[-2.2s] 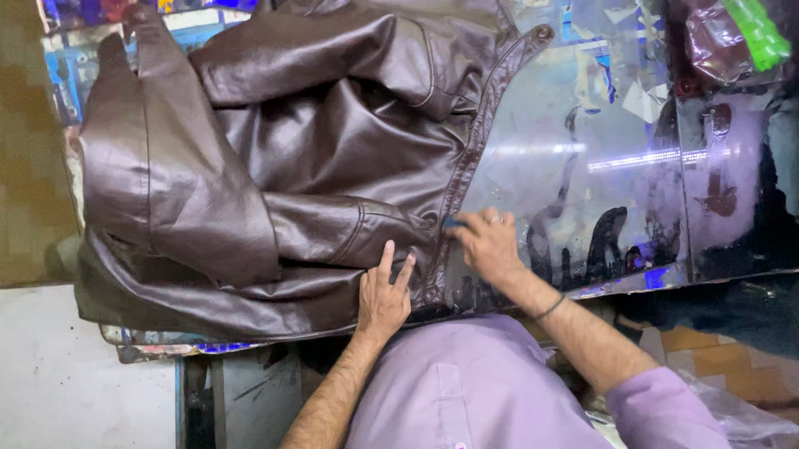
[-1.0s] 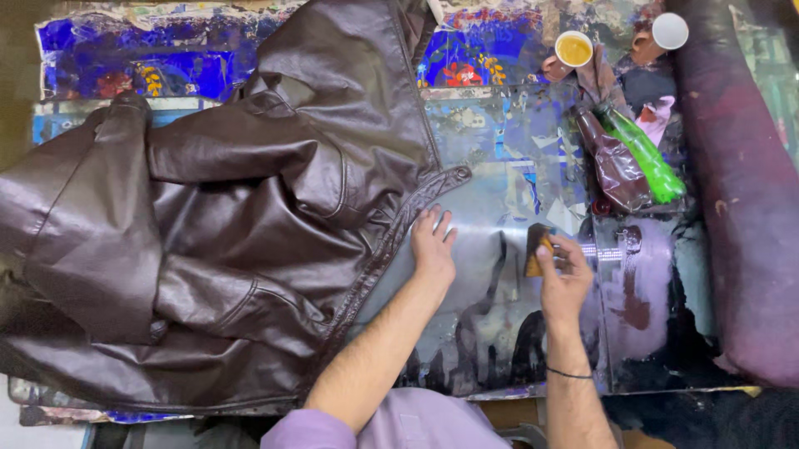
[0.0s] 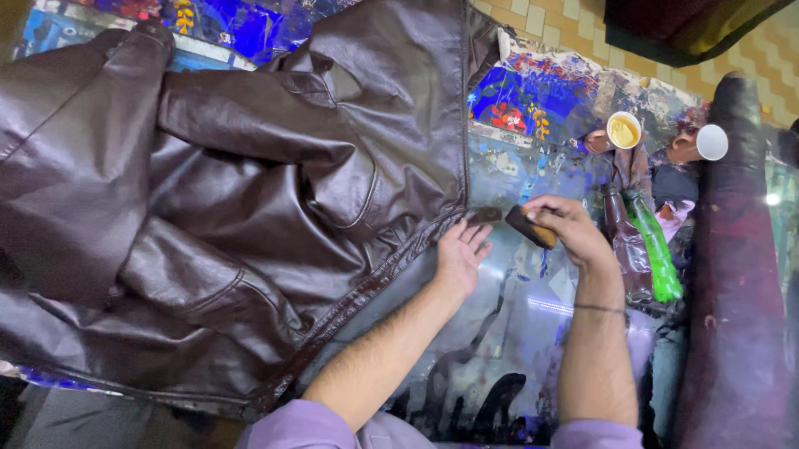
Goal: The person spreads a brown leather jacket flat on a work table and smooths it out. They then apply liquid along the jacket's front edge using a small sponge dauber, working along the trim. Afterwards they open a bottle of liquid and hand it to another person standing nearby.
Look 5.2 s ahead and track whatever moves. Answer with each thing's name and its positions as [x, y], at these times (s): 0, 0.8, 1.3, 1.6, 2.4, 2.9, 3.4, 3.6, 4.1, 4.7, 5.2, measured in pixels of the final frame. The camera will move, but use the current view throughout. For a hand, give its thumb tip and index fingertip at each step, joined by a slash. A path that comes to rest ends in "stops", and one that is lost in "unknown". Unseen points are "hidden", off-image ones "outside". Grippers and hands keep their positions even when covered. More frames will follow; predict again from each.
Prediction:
brown leather jacket: [225, 206] [222, 202] [227, 195] [231, 193] [218, 193] [224, 194] [221, 203] [232, 196] [236, 212] [241, 213] [279, 184]
yellow and blue sponge: [531, 227] [525, 267] [498, 255] [438, 230] [426, 255] [364, 309] [351, 324] [344, 341] [301, 396] [296, 421] [437, 399]
left hand: [461, 216]/[477, 212] [457, 298]/[460, 276] [397, 243]/[401, 193] [401, 245]/[404, 193] [349, 307]/[366, 270] [295, 359]/[297, 312] [286, 371]/[302, 329] [284, 380]/[299, 341] [277, 397]/[279, 365] [269, 403]/[266, 381] [264, 397]/[262, 376]
right hand: [526, 212]/[518, 204] [533, 268]/[542, 263] [493, 261]/[508, 253] [449, 240]/[441, 225] [418, 264]/[424, 254] [367, 313]/[368, 304] [348, 338]/[347, 330] [338, 360]/[336, 350] [297, 411]/[295, 401] [286, 433]/[277, 423] [434, 412]/[433, 408]

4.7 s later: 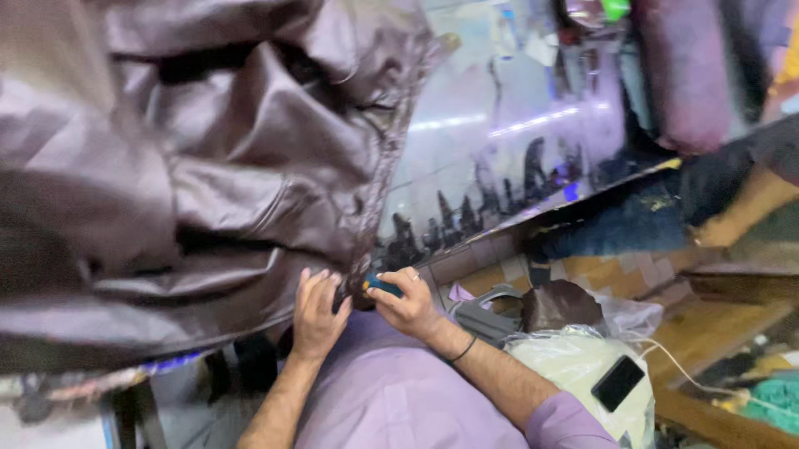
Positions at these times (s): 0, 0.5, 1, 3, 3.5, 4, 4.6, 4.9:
brown leather jacket: [206, 162] [241, 113] [195, 131] outside outside outside stops
yellow and blue sponge: [381, 287] [480, 201] [602, 125] hidden hidden hidden [588, 132] [588, 132]
left hand: [347, 298]/[335, 277] [338, 301]/[327, 281] [321, 304]/[297, 288] unknown
right hand: [378, 302]/[368, 294] [479, 213]/[478, 209] [593, 120]/[610, 120] unknown

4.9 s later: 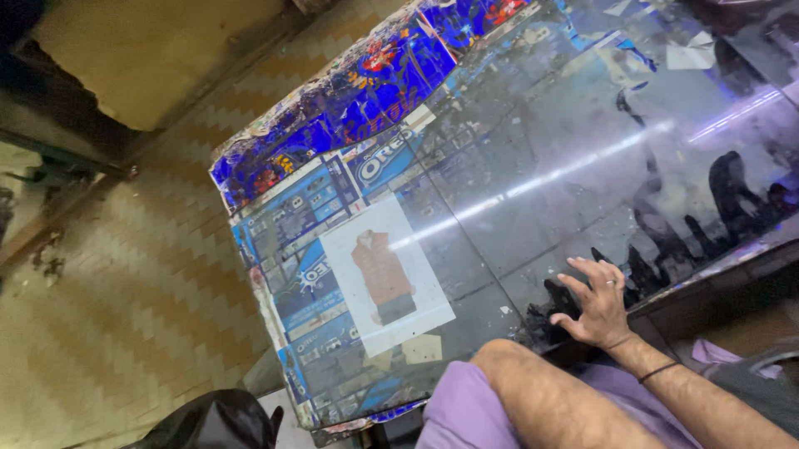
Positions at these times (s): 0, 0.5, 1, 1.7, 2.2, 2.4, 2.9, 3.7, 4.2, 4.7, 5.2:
plastic bottle of brown dye: outside outside outside outside outside outside outside [783, 67] outside outside outside
right hand: [547, 317]/[561, 273] [576, 287]/[583, 255] outside outside outside outside outside outside outside outside outside

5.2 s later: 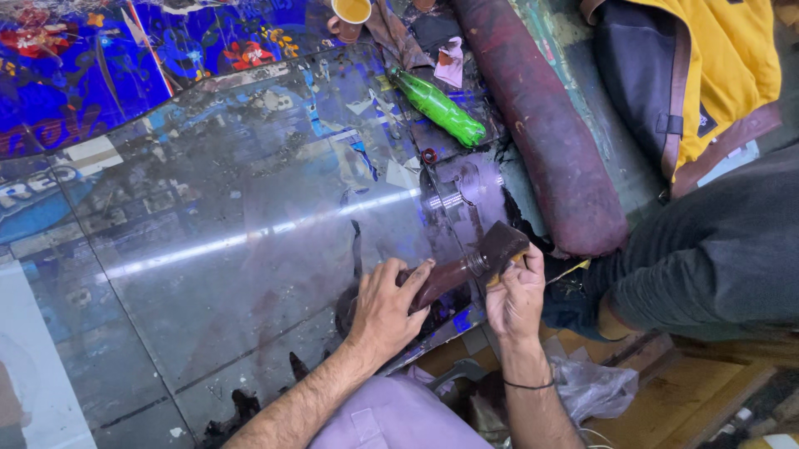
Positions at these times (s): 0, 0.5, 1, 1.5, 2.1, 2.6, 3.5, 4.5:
yellow and blue sponge: [503, 247] [492, 256] [492, 256] [475, 245] [456, 168] [484, 159] [457, 187] [491, 254]
plastic bottle of brown dye: [433, 286] [434, 283] [436, 283] [426, 280] [403, 273] [409, 277] [409, 281] [425, 293]
left hand: [425, 309]/[430, 261] [427, 310]/[428, 261] [427, 313]/[427, 263] [422, 307]/[417, 259] [401, 300]/[388, 257] [408, 302]/[395, 259] [407, 307]/[398, 262] [415, 320]/[412, 275]
right hand: [504, 268]/[516, 245] [487, 270]/[509, 251] [481, 272]/[501, 260] [478, 262]/[485, 249] [467, 180]/[453, 170] [489, 166]/[481, 158] [455, 189]/[455, 184] [496, 268]/[503, 241]

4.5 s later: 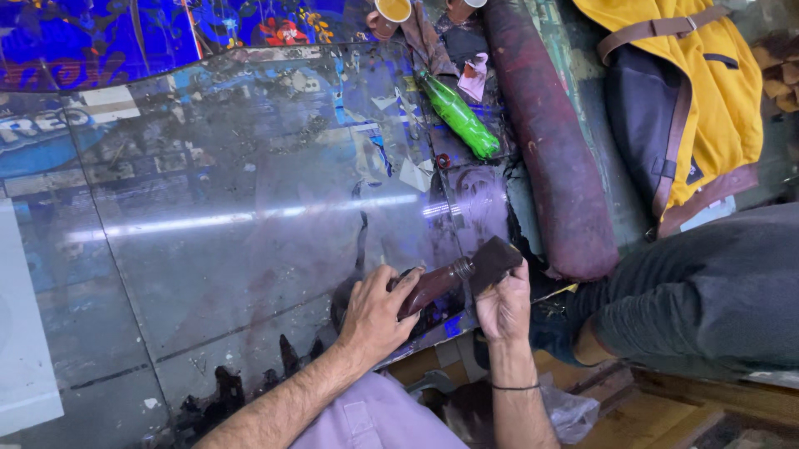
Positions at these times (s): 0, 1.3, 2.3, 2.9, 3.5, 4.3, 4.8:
yellow and blue sponge: [494, 262] [480, 270] [465, 250] [479, 101] [421, 29] [429, 47] [429, 47]
plastic bottle of brown dye: [427, 291] [429, 296] [419, 285] [359, 304] [340, 294] [338, 306] [343, 346]
red bottle cap: [442, 161] [442, 161] [442, 161] [442, 161] [442, 161] [435, 160] [441, 327]
left hand: [414, 316]/[417, 271] [420, 319]/[424, 274] [417, 308]/[413, 264] [366, 317]/[352, 274] [345, 304]/[329, 262] [341, 307]/[330, 275] unknown
right hand: [498, 276]/[506, 252] [481, 287]/[494, 268] [468, 267]/[480, 254] [488, 109]/[494, 97] [418, 40]/[434, 25] [431, 171]/[434, 156] [433, 335]/[438, 320]

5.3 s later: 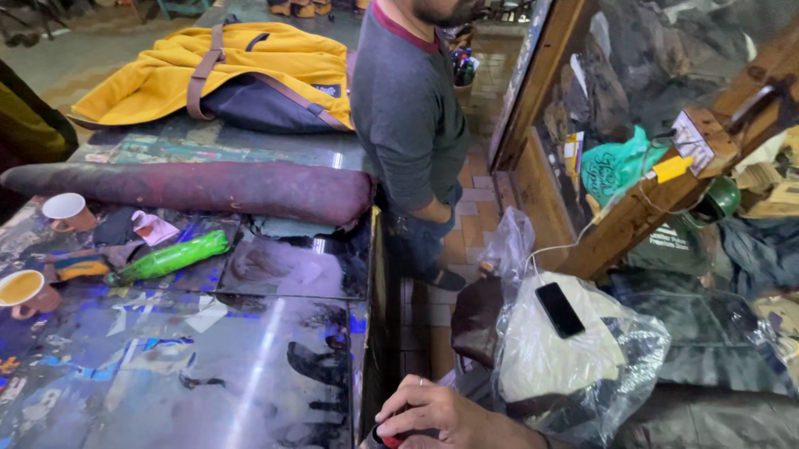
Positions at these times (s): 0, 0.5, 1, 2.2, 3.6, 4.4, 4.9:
plastic bottle of brown dye: [373, 442] outside outside outside outside [470, 392] [528, 179]
red bottle cap: [392, 438] outside outside outside outside [512, 355] [548, 158]
left hand: [318, 433]/[301, 417] outside outside outside outside [471, 412]/[456, 346] [354, 392]/[328, 365]
right hand: [400, 448]/[384, 431] outside outside outside outside [483, 374]/[491, 361] [529, 165]/[549, 157]

